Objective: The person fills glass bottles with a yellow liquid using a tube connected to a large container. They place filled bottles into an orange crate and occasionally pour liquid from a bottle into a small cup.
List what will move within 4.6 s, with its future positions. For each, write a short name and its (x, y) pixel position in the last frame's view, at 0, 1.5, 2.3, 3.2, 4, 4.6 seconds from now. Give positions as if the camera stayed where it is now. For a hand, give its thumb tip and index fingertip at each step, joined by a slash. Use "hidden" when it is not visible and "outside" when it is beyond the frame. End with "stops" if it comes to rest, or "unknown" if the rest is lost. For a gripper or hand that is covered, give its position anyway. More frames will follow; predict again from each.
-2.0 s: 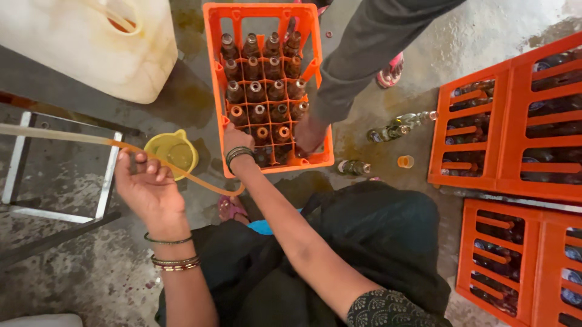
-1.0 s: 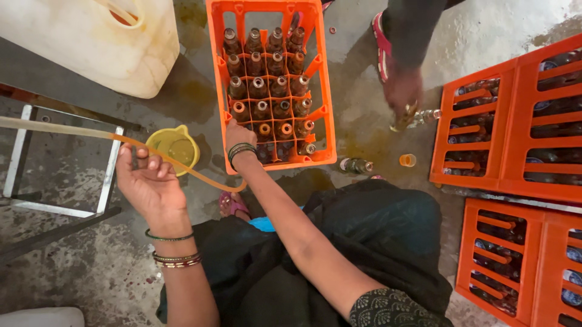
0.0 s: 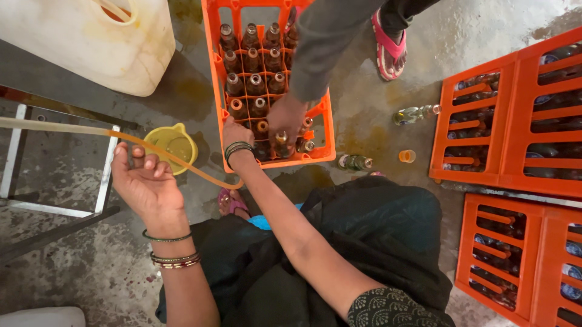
translucent filling tube: (136, 140) (127, 116) stops
clear glass bottle with blue label and orange rim: (416, 114) (416, 114) (398, 113) (576, 107) outside outside
small clear plastic cup: (406, 156) (406, 156) (391, 159) (443, 189) outside outside
left hand: (117, 150)/(122, 147) (334, 197)/(338, 190) (402, 130)/(402, 93) outside outside outside
right hand: (230, 131)/(233, 127) (458, 169)/(464, 158) (386, 164)/(388, 151) (430, 191)/(446, 182) (570, 290)/outside outside

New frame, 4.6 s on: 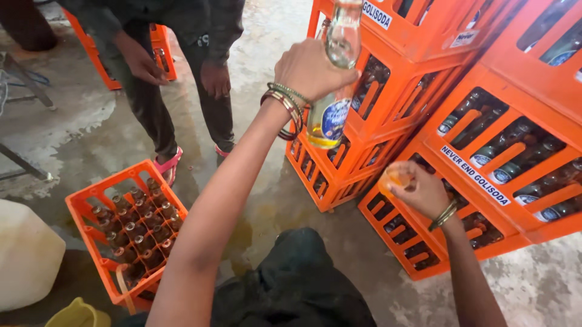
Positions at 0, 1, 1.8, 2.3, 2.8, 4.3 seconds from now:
clear glass bottle with blue label and orange rim: (336, 82) (234, 130) (216, 172) (232, 188) (247, 212) (117, 251)
small clear plastic cup: (397, 180) (330, 132) (305, 141) (296, 151) (273, 169) (296, 223)
left hand: (353, 76)/(329, 72) (245, 130)/(243, 120) (228, 193)/(227, 175) (242, 198)/(236, 180) (260, 217)/(248, 200) (132, 245)/(118, 243)
right hand: (390, 187)/(394, 168) (335, 139)/(326, 110) (309, 150)/(299, 121) (299, 161)/(291, 132) (277, 185)/(269, 154) (294, 227)/(296, 213)

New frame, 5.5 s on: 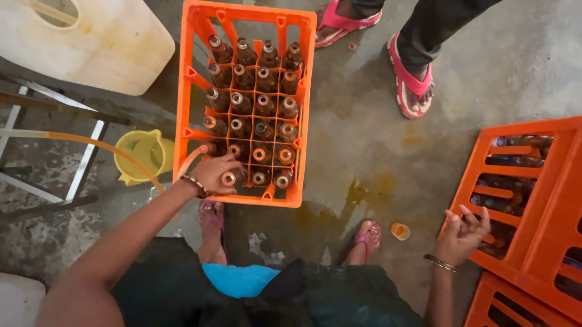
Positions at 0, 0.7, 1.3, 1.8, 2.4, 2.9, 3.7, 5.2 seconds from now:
translucent filling tube: (105, 145) (105, 145) (105, 145) (105, 146) (108, 139) (133, 170) (154, 184) (153, 205)
left hand: (232, 191)/(240, 172) (244, 179)/(250, 163) outside outside outside (217, 248)/(219, 245) (235, 207)/(238, 205) (290, 239)/(264, 214)
right hand: (457, 216)/(482, 211) (494, 229)/(519, 218) (166, 136)/(172, 114) (194, 131)/(206, 128) (206, 141)/(220, 127) (211, 143)/(229, 141) (214, 139)/(228, 132) (244, 141)/(251, 132)

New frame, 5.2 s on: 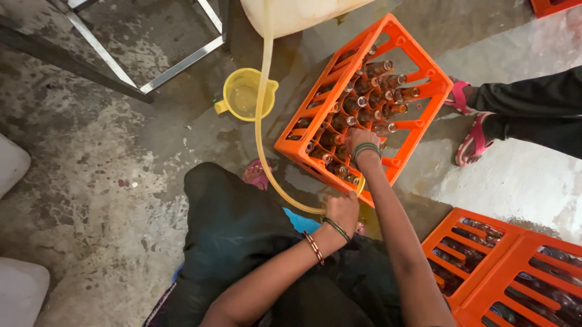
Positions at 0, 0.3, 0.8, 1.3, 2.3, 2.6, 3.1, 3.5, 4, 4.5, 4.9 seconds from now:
translucent filling tube: (259, 144) (270, 147) (269, 146) (271, 147) (274, 154) (275, 154) (288, 153) (277, 157) (281, 156) stops
left hand: (357, 225)/(347, 199) (358, 224)/(348, 197) (360, 217)/(353, 199) (360, 212)/(359, 208) (365, 223)/(362, 203) (365, 223)/(363, 203) (369, 215)/(371, 209) (366, 219)/(370, 208) (368, 217)/(372, 205) stops
right hand: (346, 140)/(351, 136) (347, 140)/(352, 136) (351, 141)/(356, 141) (358, 149)/(365, 148) (358, 148)/(367, 148) (358, 148)/(370, 148) (379, 159)/(383, 156) (377, 156)/(382, 156) (374, 159)/(388, 159) stops

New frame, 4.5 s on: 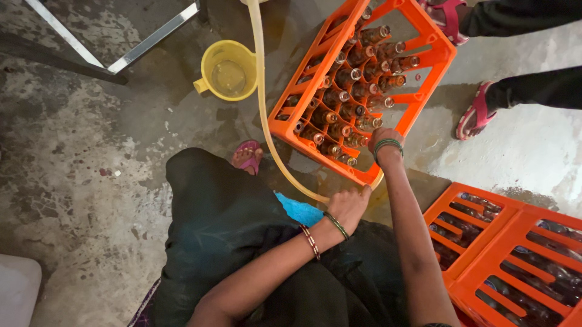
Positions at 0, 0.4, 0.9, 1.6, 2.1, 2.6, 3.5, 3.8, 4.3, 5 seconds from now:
translucent filling tube: (268, 139) (270, 138) (271, 139) (274, 139) (273, 135) (280, 135) (264, 139) (256, 139) stops
left hand: (358, 202)/(363, 188) (357, 203)/(364, 187) (357, 204)/(364, 187) (360, 203)/(366, 186) (359, 202)/(366, 184) (361, 211)/(362, 207) (347, 218)/(345, 217) (352, 215)/(349, 212) (345, 220)/(343, 216) (344, 223)/(343, 213)
right hand: (366, 140)/(380, 140) (369, 140)/(380, 140) (373, 141)/(381, 141) (373, 141)/(381, 141) (371, 140)/(382, 141) (366, 155)/(372, 154) (355, 165)/(363, 164) stops

